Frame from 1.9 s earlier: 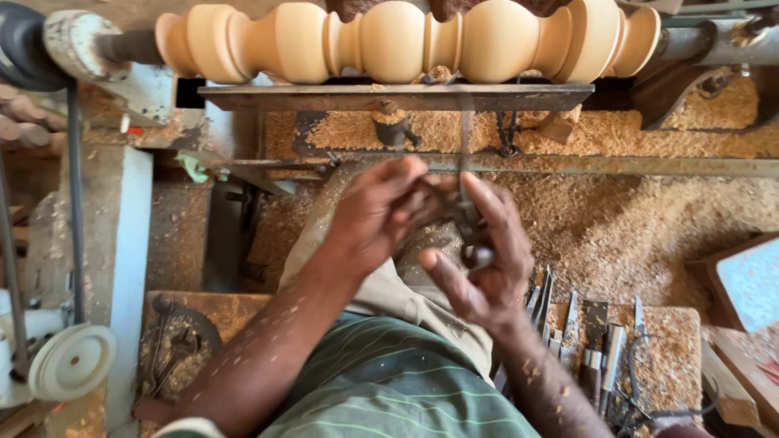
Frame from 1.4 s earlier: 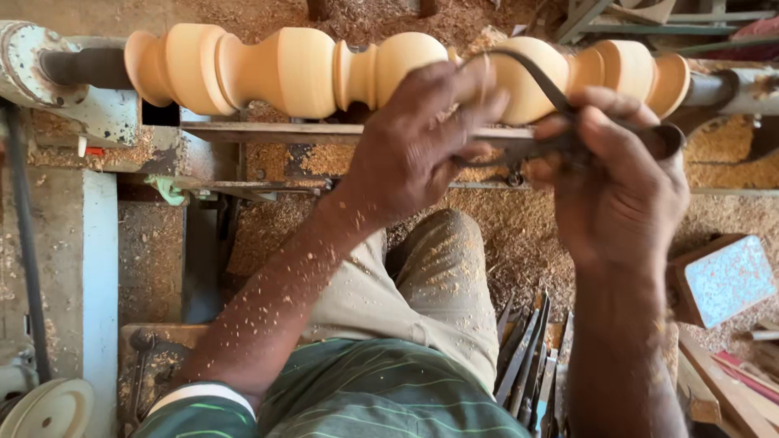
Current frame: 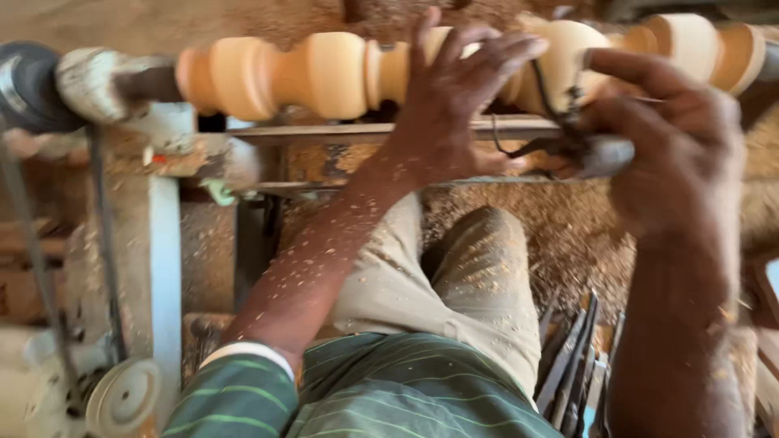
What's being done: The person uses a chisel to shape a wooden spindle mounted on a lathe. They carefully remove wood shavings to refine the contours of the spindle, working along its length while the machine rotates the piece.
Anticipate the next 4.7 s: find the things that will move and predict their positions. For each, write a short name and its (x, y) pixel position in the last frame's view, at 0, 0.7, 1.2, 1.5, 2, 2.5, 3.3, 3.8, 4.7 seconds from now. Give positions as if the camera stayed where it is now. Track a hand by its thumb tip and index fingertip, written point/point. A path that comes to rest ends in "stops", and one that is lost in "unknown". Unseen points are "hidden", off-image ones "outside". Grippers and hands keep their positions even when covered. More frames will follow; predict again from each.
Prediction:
dark metal spring calipers: (562, 131) (534, 94) (531, 87) (535, 76) (537, 76) (536, 79) (555, 69) (557, 59) (554, 55)
left hand: (531, 173)/(534, 43) (510, 142)/(514, 22) (505, 145)/(504, 12) (503, 144)/(507, 12) (509, 138)/(509, 10) (514, 139)/(510, 13) (513, 137)/(520, 11) stops
right hand: (608, 94)/(588, 68) (568, 44)/(546, 42) (584, 21)/(541, 39) (574, 19)/(543, 37) (574, 12)/(542, 46) (530, 35)/(528, 44) (550, 20)/(550, 44) (555, 6)/(556, 32) (547, 2)/(546, 29)

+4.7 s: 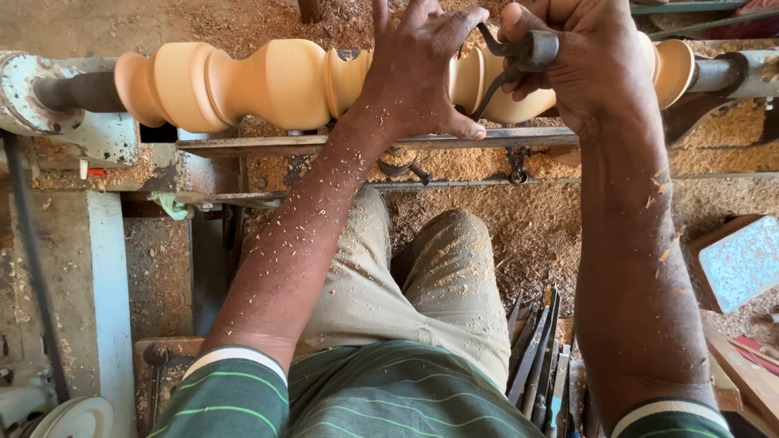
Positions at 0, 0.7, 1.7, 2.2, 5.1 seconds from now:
dark metal spring calipers: (514, 56) (511, 59) (188, 101) (125, 104) hidden
left hand: (475, 136)/(481, 8) (484, 131)/(487, 4) (368, 150)/(328, 15) (357, 146)/(326, 21) (397, 297)/(399, 277)
right hand: (506, 3)/(505, 29) (512, 7)/(509, 33) (357, 65)/(351, 17) (334, 62)/(327, 30) (499, 384)/(509, 375)

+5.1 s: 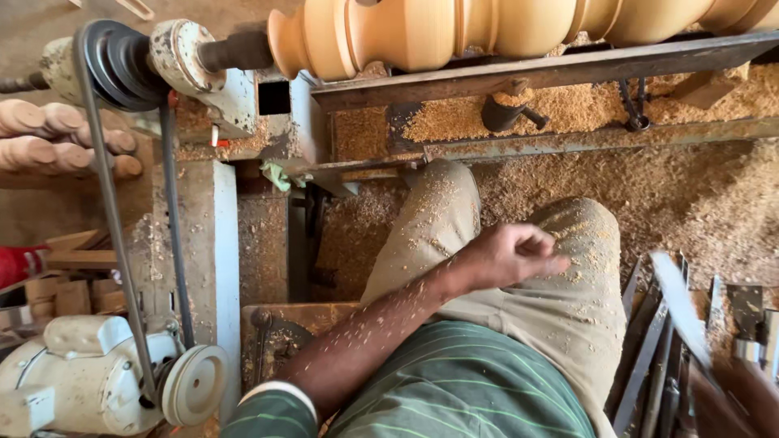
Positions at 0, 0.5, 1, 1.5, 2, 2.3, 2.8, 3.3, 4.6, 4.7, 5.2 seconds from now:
wide flat chisel with wooden handle and blue collar: (688, 322) (468, 178) (462, 172) (460, 173) (457, 171) (454, 171) (449, 170) (440, 162) (446, 173) (448, 173) (455, 180)
left hand: (560, 264)/(549, 251) (474, 114)/(490, 136) (473, 108)/(486, 138) (473, 109)/(484, 139) (472, 106)/(483, 136) (473, 105)/(481, 136) (473, 106)/(481, 138) (471, 120)/(469, 155) (475, 129)/(470, 163) (475, 130)/(472, 165) (476, 135)/(476, 169)
right hand: (664, 363)/(672, 357) (479, 178)/(455, 206) (470, 169)/(445, 198) (468, 168)/(443, 198) (466, 168)/(439, 195) (464, 167)/(434, 194) (457, 166)/(428, 189) (445, 162)/(410, 179) (448, 166)/(420, 184) (451, 169)/(422, 190) (459, 177)/(433, 192)

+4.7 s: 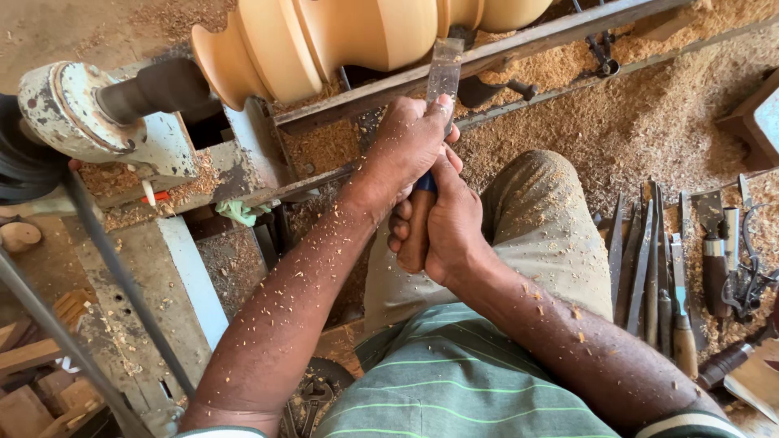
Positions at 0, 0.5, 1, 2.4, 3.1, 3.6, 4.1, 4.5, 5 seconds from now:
wide flat chisel with wooden handle and blue collar: (431, 152) (440, 158) (393, 139) (473, 132) (484, 105) (491, 97) (485, 102) (475, 112) (455, 149)
left hand: (447, 94)/(450, 135) (452, 100)/(457, 139) (422, 85)/(416, 127) (437, 82)/(449, 95) (438, 76)/(447, 87) (433, 72)/(448, 93) (434, 72)/(448, 91) (430, 76)/(444, 89) (421, 90)/(432, 99)
right hand: (437, 148)/(411, 180) (448, 155)/(421, 179) (403, 135)/(366, 161) (486, 166)/(483, 124) (507, 130)/(493, 98) (514, 120)/(494, 93) (507, 128)/(487, 90) (499, 142)/(482, 98) (488, 178)/(475, 130)

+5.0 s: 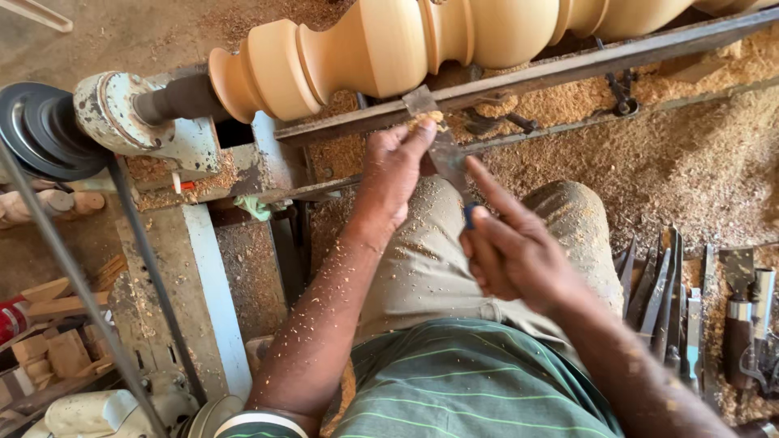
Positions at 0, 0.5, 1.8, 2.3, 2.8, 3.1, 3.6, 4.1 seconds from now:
wide flat chisel with wooden handle and blue collar: (458, 180) (455, 179) (482, 151) (486, 143) (475, 155) (463, 161) (453, 174) (449, 172)
left hand: (429, 121)/(442, 128) (423, 117)/(435, 125) (435, 104)/(454, 131) (431, 102)/(458, 127) (434, 108)/(456, 134) (434, 115)/(447, 134) (429, 122)/(439, 141) (427, 119)/(429, 122)
right hand: (484, 214)/(478, 164) (471, 204)/(465, 158) (506, 163)/(483, 132) (514, 152)/(486, 123) (499, 175)/(479, 134) (485, 191)/(475, 146) (465, 206)/(464, 158) (463, 205)/(463, 158)

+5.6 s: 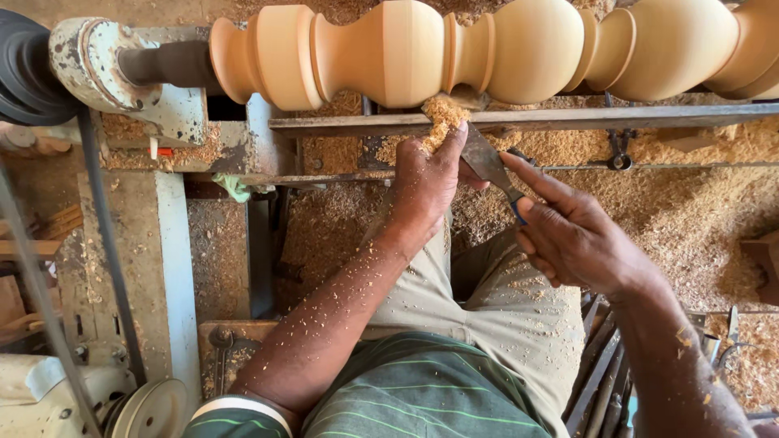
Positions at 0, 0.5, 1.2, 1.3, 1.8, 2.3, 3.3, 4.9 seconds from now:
wide flat chisel with wooden handle and blue collar: (502, 180) (492, 179) (458, 196) (455, 196) (444, 207) (437, 208) (446, 204) (610, 393)
left hand: (464, 125)/(477, 146) (460, 129)/(472, 145) (442, 131)/(451, 143) (441, 133)/(450, 146) (438, 134)/(446, 149) (435, 136)/(440, 139) (437, 132)/(443, 145) (494, 147)/(495, 131)
right hand: (527, 203)/(508, 158) (522, 205)/(499, 160) (461, 228)/(469, 178) (457, 230)/(468, 180) (441, 237)/(459, 188) (429, 242)/(452, 189) (449, 237)/(463, 185) (584, 409)/(596, 410)

